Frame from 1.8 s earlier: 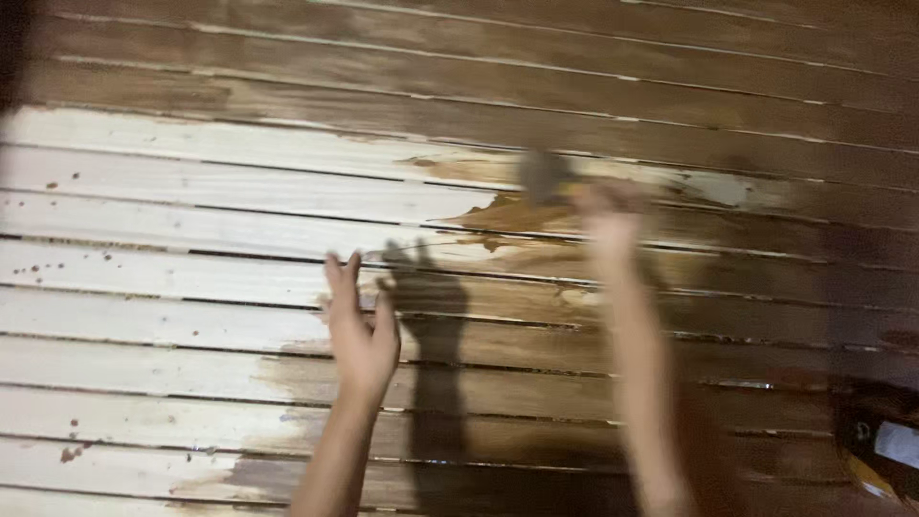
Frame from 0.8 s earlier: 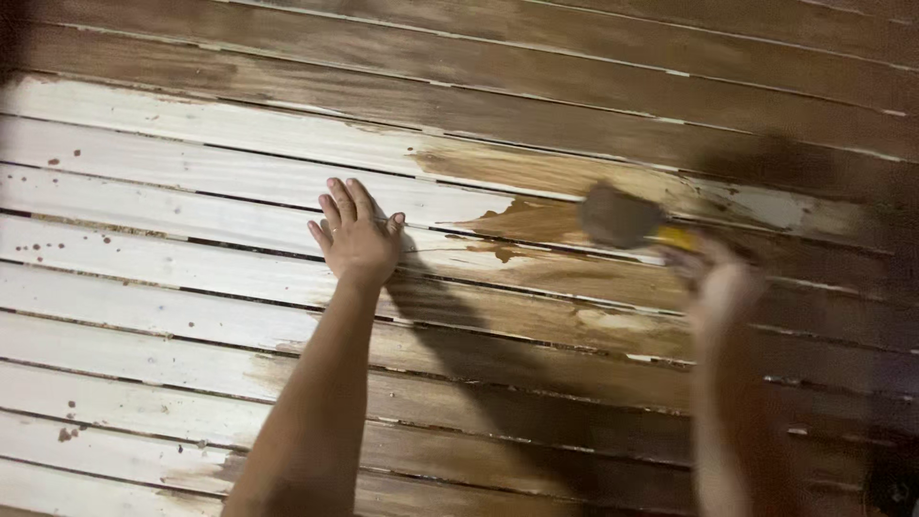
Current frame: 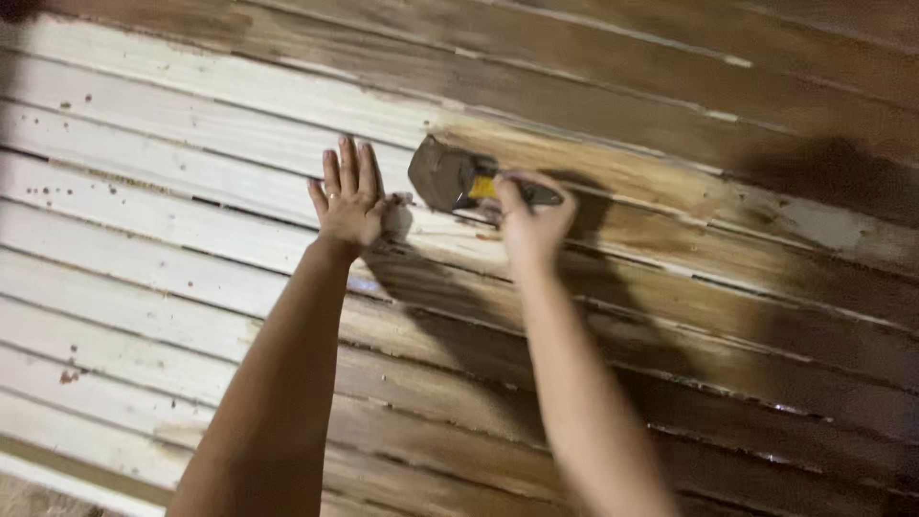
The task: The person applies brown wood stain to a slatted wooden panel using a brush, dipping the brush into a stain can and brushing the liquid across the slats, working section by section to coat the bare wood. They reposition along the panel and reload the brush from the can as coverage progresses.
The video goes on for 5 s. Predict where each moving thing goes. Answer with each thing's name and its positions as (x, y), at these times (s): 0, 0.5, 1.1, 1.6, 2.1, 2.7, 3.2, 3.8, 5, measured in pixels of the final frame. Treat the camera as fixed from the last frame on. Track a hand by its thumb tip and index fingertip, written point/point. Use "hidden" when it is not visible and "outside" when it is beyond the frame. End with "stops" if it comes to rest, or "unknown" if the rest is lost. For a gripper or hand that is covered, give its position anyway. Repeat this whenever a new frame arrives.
wide paintbrush with yellow and black handle: (477, 184) (499, 238) (506, 275) (800, 384) (635, 333) (506, 253) (901, 358) (523, 360) (519, 309)
right hand: (508, 178)/(528, 172) (533, 249)/(562, 239) (537, 282)/(542, 277) (729, 362)/(741, 356) (617, 388)/(630, 369) (497, 290)/(485, 273) outside (496, 397)/(501, 386) (515, 333)/(515, 308)

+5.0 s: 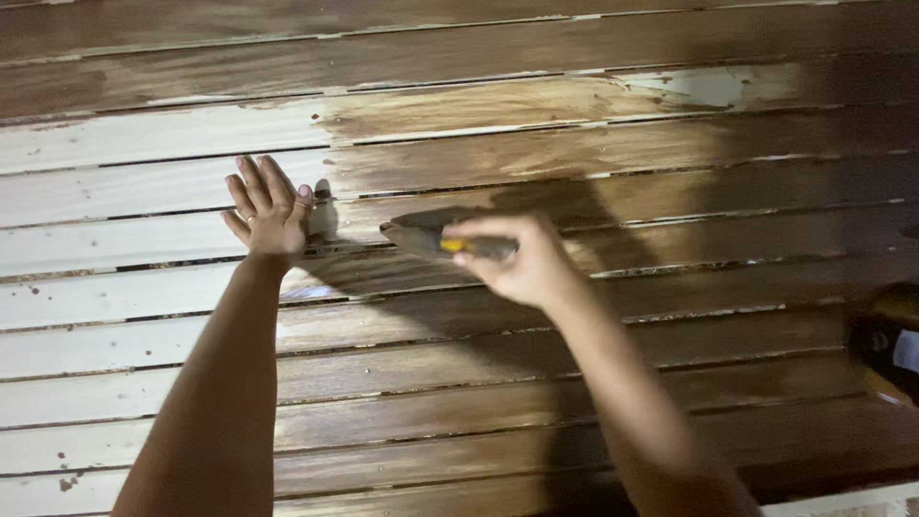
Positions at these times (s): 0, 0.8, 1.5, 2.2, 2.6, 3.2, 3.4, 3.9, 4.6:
wide paintbrush with yellow and black handle: (448, 241) (433, 251) (720, 273) (481, 310) (727, 281) (461, 305) (581, 273) (527, 290) (703, 261)
left hand: (309, 187)/(261, 159) (309, 190)/(261, 160) (318, 187)/(269, 158) (316, 186)/(271, 159) (318, 185)/(271, 157) (310, 191)/(260, 161) (303, 189)/(255, 159) (309, 186)/(255, 160) (482, 293)/(440, 253)
right hand: (452, 264)/(444, 241) (437, 260)/(433, 249) (680, 278)/(693, 256) (493, 318)/(479, 306) (707, 295)/(712, 282) (448, 336)/(452, 316) (581, 304)/(585, 286) (512, 313)/(513, 294) (679, 263)/(684, 250)

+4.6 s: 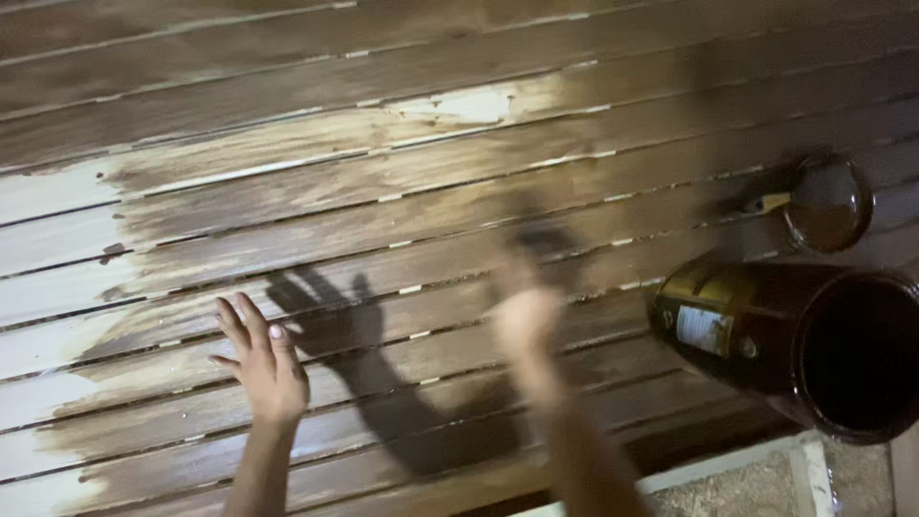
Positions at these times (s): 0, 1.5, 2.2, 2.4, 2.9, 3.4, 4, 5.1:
wide paintbrush with yellow and black handle: (520, 261) (575, 146) (711, 106) (712, 90) (257, 151) (637, 68) (411, 134) (563, 113)
left hand: (276, 321)/(237, 288) (255, 315)/(215, 284) (265, 294)/(224, 265) (250, 300)/(210, 271) (213, 287)/(173, 259) (246, 263)/(202, 238) (266, 259)/(220, 234) (276, 273)/(229, 243)
right hand: (499, 266)/(503, 253) (585, 165)/(570, 147) (714, 91)/(786, 86) (688, 93)/(733, 89) (250, 162)/(248, 140) (633, 63)/(693, 58) (421, 195)/(407, 162) (502, 157)/(510, 142)

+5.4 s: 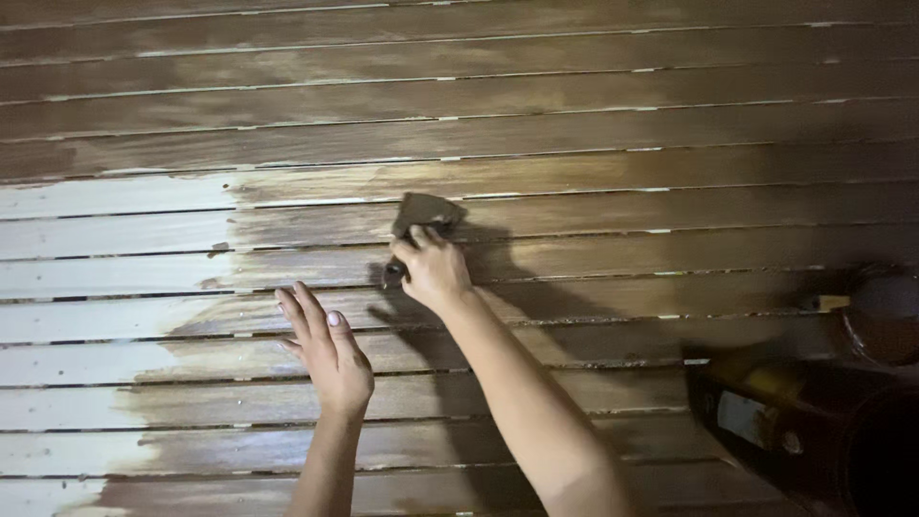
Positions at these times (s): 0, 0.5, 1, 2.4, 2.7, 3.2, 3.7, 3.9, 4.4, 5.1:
wide paintbrush with yellow and black handle: (414, 234) (594, 311) (427, 509) (468, 479) (563, 438) (581, 395) (556, 409) (643, 413) (791, 373) (884, 389)
left hand: (333, 314)/(297, 283) (401, 385)/(371, 339) outside/(263, 491) outside/(402, 473) (499, 497)/(457, 437) (509, 474)/(463, 409) (539, 462)/(493, 397) (555, 455)/(513, 389) (560, 484)/(516, 413) (438, 389)/(387, 332)
right hand: (414, 269)/(403, 242) (557, 339)/(569, 316) outside/(429, 496) (438, 489)/(439, 459) (550, 460)/(558, 439) (574, 376)/(572, 374) (540, 396)/(540, 385) (652, 445)/(664, 459) (763, 379)/(798, 380) (910, 431)/(893, 404)

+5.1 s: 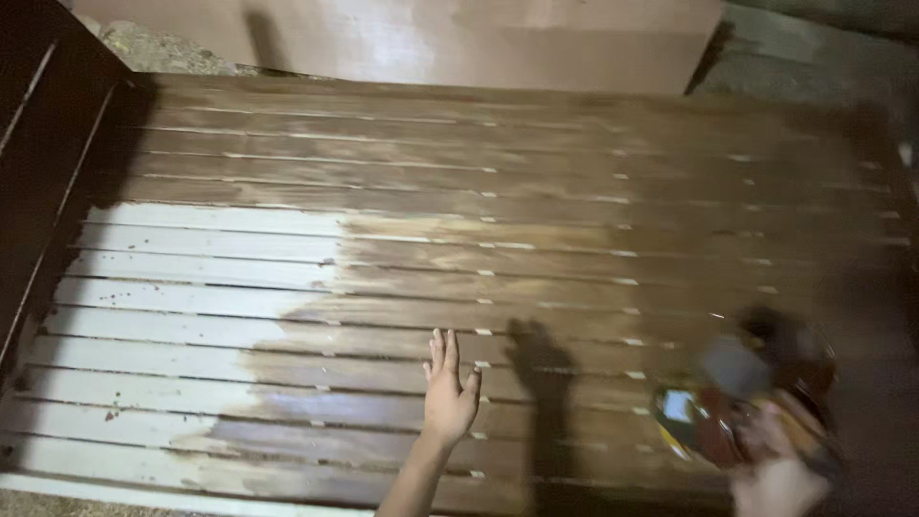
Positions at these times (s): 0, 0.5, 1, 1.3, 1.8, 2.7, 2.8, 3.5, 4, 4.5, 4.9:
wide paintbrush with yellow and black handle: (768, 395) (423, 236) (548, 264) (390, 237) (606, 258) (446, 238) (415, 241) (560, 224) (343, 198) (544, 227) (608, 267)
left hand: (476, 370)/(446, 329) (349, 276)/(325, 248) (334, 263)/(313, 242) (334, 270)/(313, 247) (333, 268)/(315, 250) (332, 269)/(312, 247) (332, 269)/(311, 246) (335, 268)/(313, 246) (334, 268)/(311, 247) (326, 274)/(305, 250) (317, 273)/(300, 252)
right hand: (782, 421)/(775, 407) (426, 229)/(432, 225) (559, 259)/(560, 256) (394, 235)/(400, 233) (605, 258)/(624, 263) (435, 249)/(430, 245) (414, 251)/(417, 251) (551, 225)/(554, 228) (345, 210)/(337, 206) (544, 238)/(542, 226) (597, 274)/(601, 263)

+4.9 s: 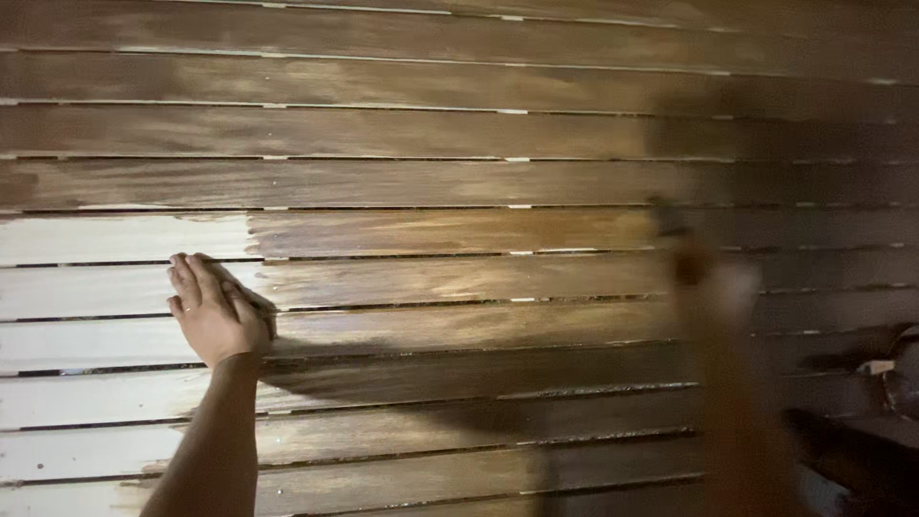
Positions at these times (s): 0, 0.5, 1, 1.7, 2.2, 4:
wide paintbrush with yellow and black handle: (681, 247) (574, 273) (522, 248) (703, 231) (694, 258) (638, 349)
left hand: (229, 287)/(189, 255) (223, 292)/(181, 257) (217, 286)/(158, 257) (409, 366)/(367, 335) (430, 330)/(376, 303) (328, 393)/(277, 348)
right hand: (663, 256)/(669, 240) (575, 288)/(577, 277) (536, 267)/(535, 258) (693, 237)/(699, 224) (682, 280)/(685, 264) (649, 355)/(648, 343)

